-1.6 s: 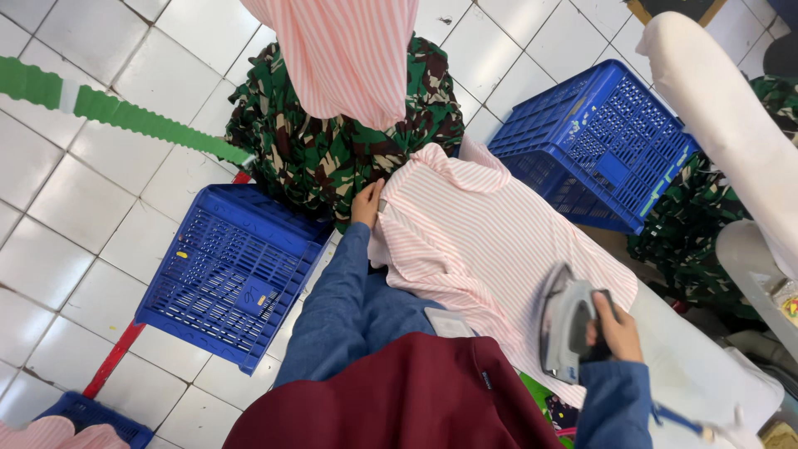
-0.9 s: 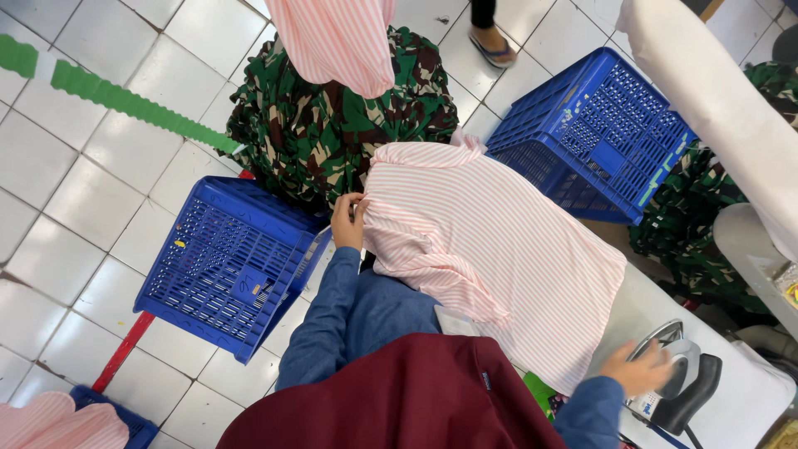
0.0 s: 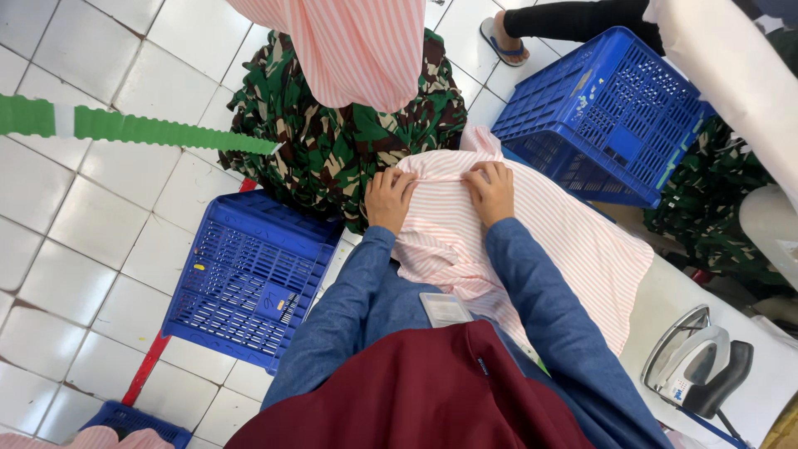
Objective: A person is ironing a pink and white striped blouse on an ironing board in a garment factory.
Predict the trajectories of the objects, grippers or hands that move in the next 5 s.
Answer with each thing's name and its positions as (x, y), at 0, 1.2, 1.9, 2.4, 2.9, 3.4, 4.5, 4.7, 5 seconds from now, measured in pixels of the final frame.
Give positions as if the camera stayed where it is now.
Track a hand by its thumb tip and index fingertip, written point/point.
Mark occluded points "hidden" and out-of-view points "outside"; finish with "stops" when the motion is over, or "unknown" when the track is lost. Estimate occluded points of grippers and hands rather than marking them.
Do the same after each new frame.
steam iron with black handle: (698, 364) (698, 364) (698, 364) (698, 364) (705, 370) (623, 308) (435, 183) (472, 200) (507, 222)
pink and white striped blouse: (524, 243) (511, 243) (510, 242) (532, 257) (537, 264) (516, 248) (489, 236) (493, 244) (483, 241)
left hand: (423, 184)/(416, 180) (411, 169)/(404, 173) (464, 195)/(463, 178) (486, 184)/(474, 174) (484, 166)/(494, 176) (458, 149)/(465, 141) (343, 189)/(352, 175) (387, 178)/(388, 166) (403, 195)/(397, 174)
right hand: (460, 184)/(462, 180) (475, 169)/(484, 159) (512, 179)/(514, 163) (715, 385)/(733, 381) (747, 355)/(720, 364) (648, 290)/(641, 319) (417, 199)/(436, 188) (461, 215)/(478, 206) (505, 228)/(525, 238)

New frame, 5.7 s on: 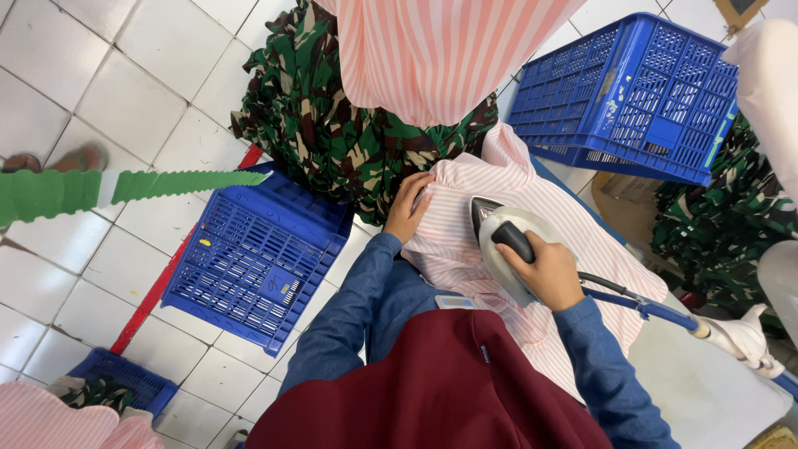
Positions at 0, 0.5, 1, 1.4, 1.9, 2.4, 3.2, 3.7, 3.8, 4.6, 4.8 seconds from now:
steam iron with black handle: (514, 247) (464, 221) (562, 288) (566, 286) (553, 222) (541, 230) (624, 359) (523, 234) (522, 221) (580, 373) (624, 415)
pink and white striped blouse: (517, 268) (532, 252) (538, 262) (549, 259) (554, 277) (570, 280) (579, 291) (573, 279) (562, 269) (564, 274) (575, 284)
left hand: (430, 198)/(438, 179) (380, 201)/(391, 187) (533, 193)/(531, 183) (521, 182)/(534, 182) (504, 165)/(517, 171) (534, 171)/(535, 163) (494, 184)/(511, 177) (501, 165)/(505, 170) (494, 169)/(476, 172) (454, 148)/(456, 145) (459, 226)/(450, 197)
right hand: (502, 255)/(524, 254) (436, 224)/(460, 224) (565, 281)/(571, 306) (570, 285)/(573, 306) (540, 224)/(551, 229) (516, 236)/(527, 233) (615, 353)/(615, 363) (494, 237)/(505, 239) (494, 220)/(507, 227) (592, 366)/(586, 386) (649, 409)/(632, 425)

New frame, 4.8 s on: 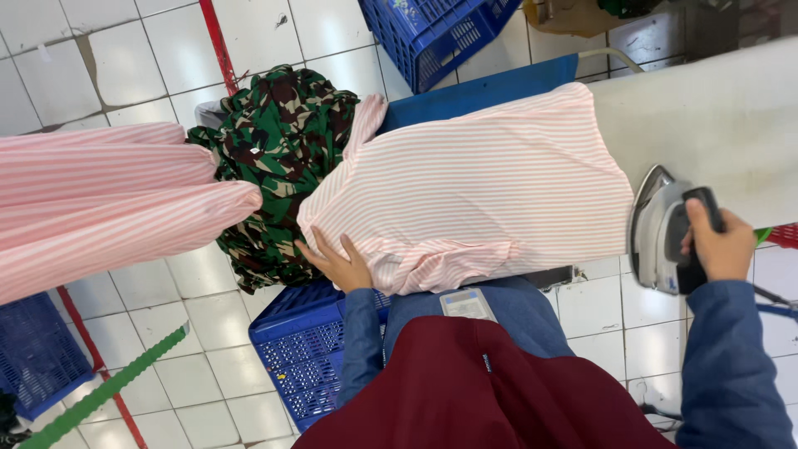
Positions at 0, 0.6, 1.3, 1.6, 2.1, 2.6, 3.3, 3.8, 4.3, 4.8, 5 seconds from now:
steam iron with black handle: (673, 233) (749, 177) (750, 183) (626, 279) (598, 187) (589, 151) (373, 185) (377, 224) (364, 241) (353, 249) (353, 251)
pink and white striped blouse: (461, 193) (449, 201) (458, 202) (452, 182) (427, 201) (439, 207) (379, 234) (372, 207) (378, 194) (389, 198) (395, 197)
left hand: (342, 243)/(313, 235) (324, 309)/(311, 294) (570, 159)/(592, 133) (574, 142)/(593, 118) (593, 104)/(608, 64) (377, 192)/(370, 166) (299, 212)/(300, 200) (307, 244)/(304, 224) (315, 198)/(314, 194) (318, 192)/(314, 194) (319, 192)/(315, 194)
right hand: (692, 204)/(691, 235) (558, 256)/(578, 223) (735, 150)/(735, 159) (596, 282)/(611, 286) (578, 178)/(584, 181) (587, 173)/(593, 167) (376, 204)/(387, 192) (386, 248)/(395, 234) (368, 268)/(378, 249) (351, 279)/(367, 258) (349, 264)/(369, 260)

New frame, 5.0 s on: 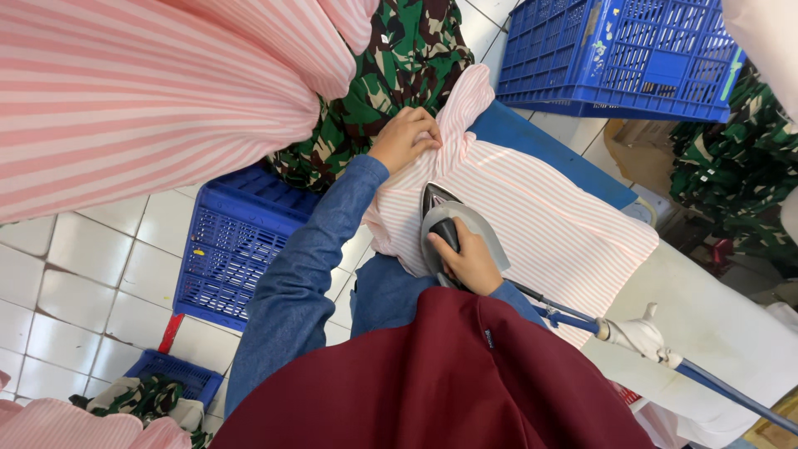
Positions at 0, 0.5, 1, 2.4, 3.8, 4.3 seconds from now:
steam iron with black handle: (456, 239) (526, 283) (714, 354) (634, 370) (455, 219) (554, 235)
pink and white striped blouse: (511, 218) (507, 219) (507, 236) (521, 232) (505, 206) (487, 226)
left hand: (445, 150)/(438, 148) (434, 144)/(434, 141) (446, 149)/(434, 147) (645, 259)/(664, 237) (371, 193)/(372, 174) (379, 195)/(372, 179)
right hand: (431, 242)/(443, 248) (511, 289)/(520, 294) (734, 347)/(777, 352) (632, 367)/(626, 380) (423, 241)/(446, 241) (553, 230)/(555, 256)

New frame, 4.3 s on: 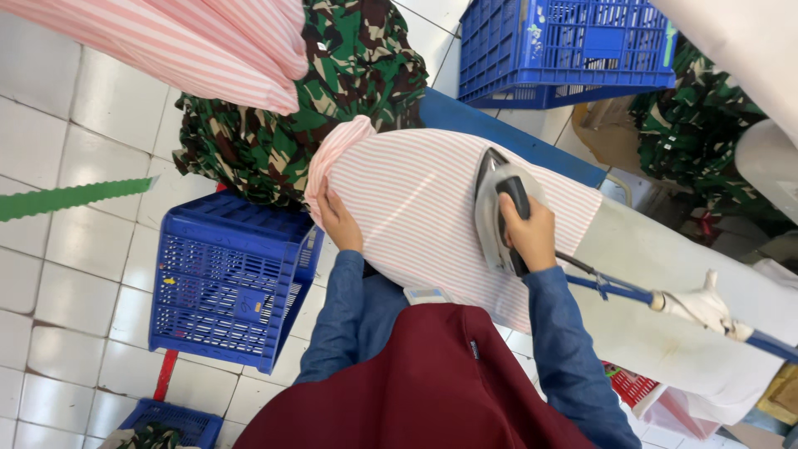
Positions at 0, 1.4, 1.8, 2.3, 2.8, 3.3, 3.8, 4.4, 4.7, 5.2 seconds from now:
steam iron with black handle: (506, 210) (678, 313) (678, 313) (678, 313) (678, 313) (678, 313) (678, 313) (678, 313) (678, 313) (621, 301)
pink and white striped blouse: (443, 212) (473, 224) (473, 231) (454, 231) (434, 219) (459, 222) (458, 224) (466, 225) (472, 230) (455, 229)
left hand: (329, 193)/(322, 179) (332, 211)/(320, 184) (311, 114)/(317, 116) (346, 180)/(341, 161) (364, 100)/(361, 82) (343, 159)/(339, 158) (345, 196)/(363, 178) (376, 254)/(357, 256) (364, 259)/(362, 268) (336, 189)/(337, 164)
right hand: (503, 204)/(510, 230) (605, 317)/(614, 327) (620, 303)/(626, 307) (530, 238)/(547, 218) (468, 107)/(467, 85) (369, 227)/(373, 223) (391, 269)/(381, 247) (511, 313)/(521, 293) (731, 339)/(765, 342) (644, 281)/(638, 306)

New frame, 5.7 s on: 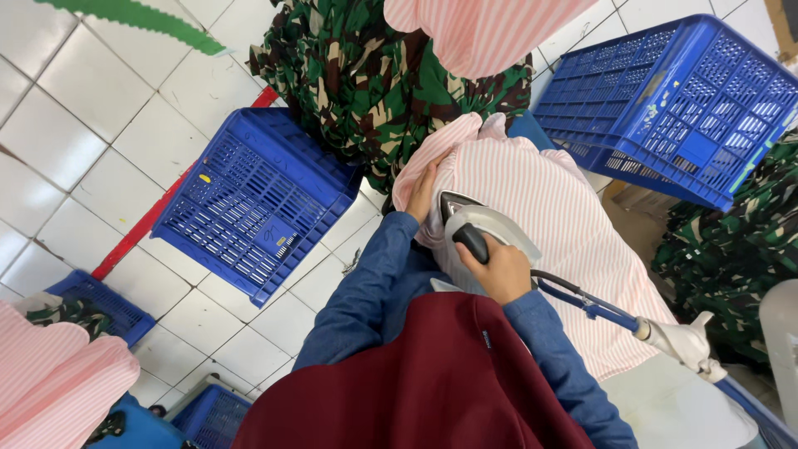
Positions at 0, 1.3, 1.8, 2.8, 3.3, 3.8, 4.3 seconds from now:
steam iron with black handle: (486, 237) (497, 241) (484, 174) (577, 362) (664, 412) stops
pink and white striped blouse: (536, 237) (536, 235) (519, 245) (520, 250) (554, 281) (534, 264) (550, 269)
left hand: (438, 165)/(455, 151) (441, 166)/(454, 158) (454, 182)/(444, 186) (417, 183)/(423, 184) (465, 141)/(455, 145) (365, 221)/(355, 218) (438, 213)/(410, 191)
right hand: (458, 252)/(479, 257) (470, 257)/(490, 248) (466, 163)/(483, 184) (623, 358)/(606, 377) (694, 426)/outside (566, 372)/(570, 385) (551, 401)/(566, 417)

